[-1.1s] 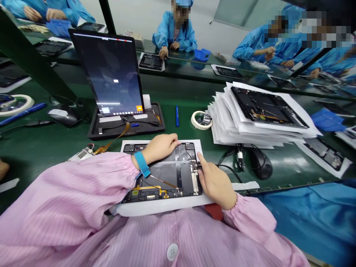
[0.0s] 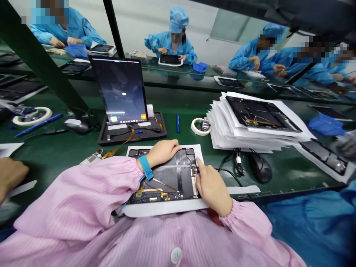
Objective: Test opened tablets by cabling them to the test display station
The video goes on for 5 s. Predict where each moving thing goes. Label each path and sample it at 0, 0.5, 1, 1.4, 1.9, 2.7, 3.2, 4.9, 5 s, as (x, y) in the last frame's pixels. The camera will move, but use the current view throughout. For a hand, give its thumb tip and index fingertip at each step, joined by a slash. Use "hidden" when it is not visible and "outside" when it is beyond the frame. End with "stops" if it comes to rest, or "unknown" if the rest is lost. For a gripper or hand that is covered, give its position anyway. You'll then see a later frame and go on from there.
opened black tablet on white sheet: (166, 177) (175, 173) (170, 177) (168, 178) (168, 178) (168, 178) (168, 178) (176, 175) (175, 174)
black computer mouse: (260, 168) (257, 165) (251, 162) (251, 162) (251, 162) (251, 162) (251, 162) hidden (254, 165)

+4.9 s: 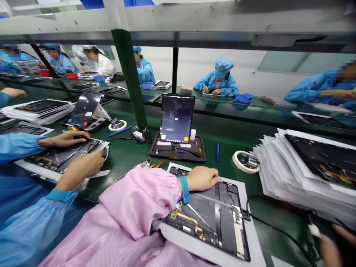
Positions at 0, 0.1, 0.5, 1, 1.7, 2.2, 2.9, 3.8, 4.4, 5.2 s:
opened black tablet on white sheet: (209, 213) (207, 211) (205, 213) (201, 207) (194, 206) (194, 207) (195, 207) (195, 200) (196, 125) (196, 125)
opened black tablet on white sheet: (328, 159) (328, 159) (328, 159) (328, 159) (328, 159) (328, 159) (328, 159) (328, 159) (328, 159) outside
blue pen: (217, 151) (217, 151) (217, 151) (217, 145) (273, 213) (271, 214) (220, 154) stops
orange flex ribbon cable: (159, 164) (159, 164) (159, 164) (159, 164) (158, 166) (167, 163) (173, 154) (175, 147) (158, 163) (181, 156)
left hand: (223, 180)/(215, 180) (223, 180)/(215, 181) (222, 181)/(216, 181) (161, 135)/(159, 133) (186, 195)/(182, 188) (183, 189)/(182, 194) (189, 175)/(184, 181) (183, 144)/(184, 147) (191, 154)/(193, 157) (300, 187)/(302, 191)

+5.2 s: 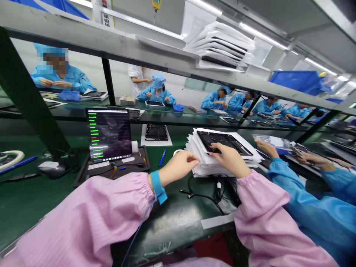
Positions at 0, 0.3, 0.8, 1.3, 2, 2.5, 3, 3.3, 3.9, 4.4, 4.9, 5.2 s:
opened black tablet on white sheet: (225, 142) (226, 138) (222, 135) (169, 198) (134, 212) (134, 211) (135, 211) (135, 211) (139, 210) (144, 209) (144, 211) (149, 211)
orange flex ribbon cable: (114, 171) (114, 171) (102, 180) (89, 191) (99, 192) (84, 194) (84, 193) (84, 192) (101, 198) (88, 198) stops
black charging cable: (186, 194) (186, 194) hidden hidden hidden hidden hidden hidden hidden hidden (196, 197) (197, 184)
left hand: (199, 163)/(200, 165) (214, 134)/(218, 140) (195, 137)/(199, 137) (110, 183)/(112, 180) (118, 191)/(122, 193) (116, 199)/(122, 200) (117, 201)/(122, 202) (122, 199)/(123, 202) (116, 152)/(115, 141) (154, 176)/(152, 176) (158, 176)/(154, 178) (160, 176)/(156, 179)
right hand: (212, 152)/(211, 147) (220, 145)/(218, 139) (234, 155)/(225, 147) (191, 176)/(188, 169) (127, 201)/(126, 200) (127, 198)/(126, 200) (127, 199)/(127, 200) (128, 198)/(127, 199) (131, 195)/(129, 197) (176, 178)/(174, 178) (199, 197)/(198, 197) (198, 187)/(196, 189)

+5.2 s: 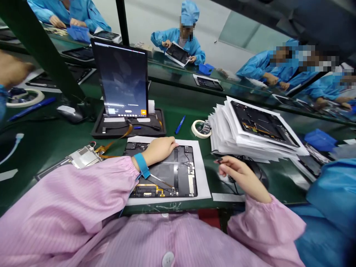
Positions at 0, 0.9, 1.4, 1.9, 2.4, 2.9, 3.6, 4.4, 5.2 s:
black charging cable: (218, 161) (198, 168) (197, 167) (199, 165) (198, 167) stops
left hand: (177, 144)/(173, 146) (177, 144)/(173, 147) (179, 143)/(174, 145) (178, 144)/(174, 146) (178, 144)/(173, 147) (177, 144)/(173, 147) (106, 108)/(104, 104) (120, 113)/(120, 99) (131, 113)/(131, 100)
right hand: (221, 165)/(216, 165) (202, 168)/(195, 165) (199, 170)/(195, 166) (204, 168)/(202, 160) (201, 169)/(197, 166) (199, 169)/(195, 166) stops

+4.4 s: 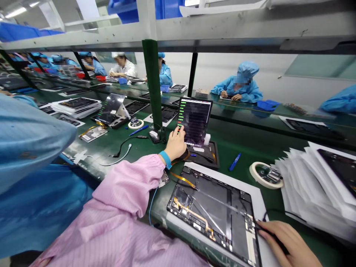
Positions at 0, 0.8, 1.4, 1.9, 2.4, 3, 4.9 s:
opened black tablet on white sheet: (214, 211) (214, 211) (214, 211) (239, 197) (219, 219) (214, 210) (217, 212)
black adapter cable with plug: hidden hidden hidden hidden hidden (273, 228) (259, 221)
black charging cable: (260, 226) (262, 228) (264, 230) hidden hidden outside outside
left hand: (183, 144)/(185, 133) (191, 146)/(194, 135) (199, 144)/(201, 134) (238, 190)/(229, 184) (237, 192)/(228, 189) (229, 185)/(221, 185) (231, 185)/(222, 182)

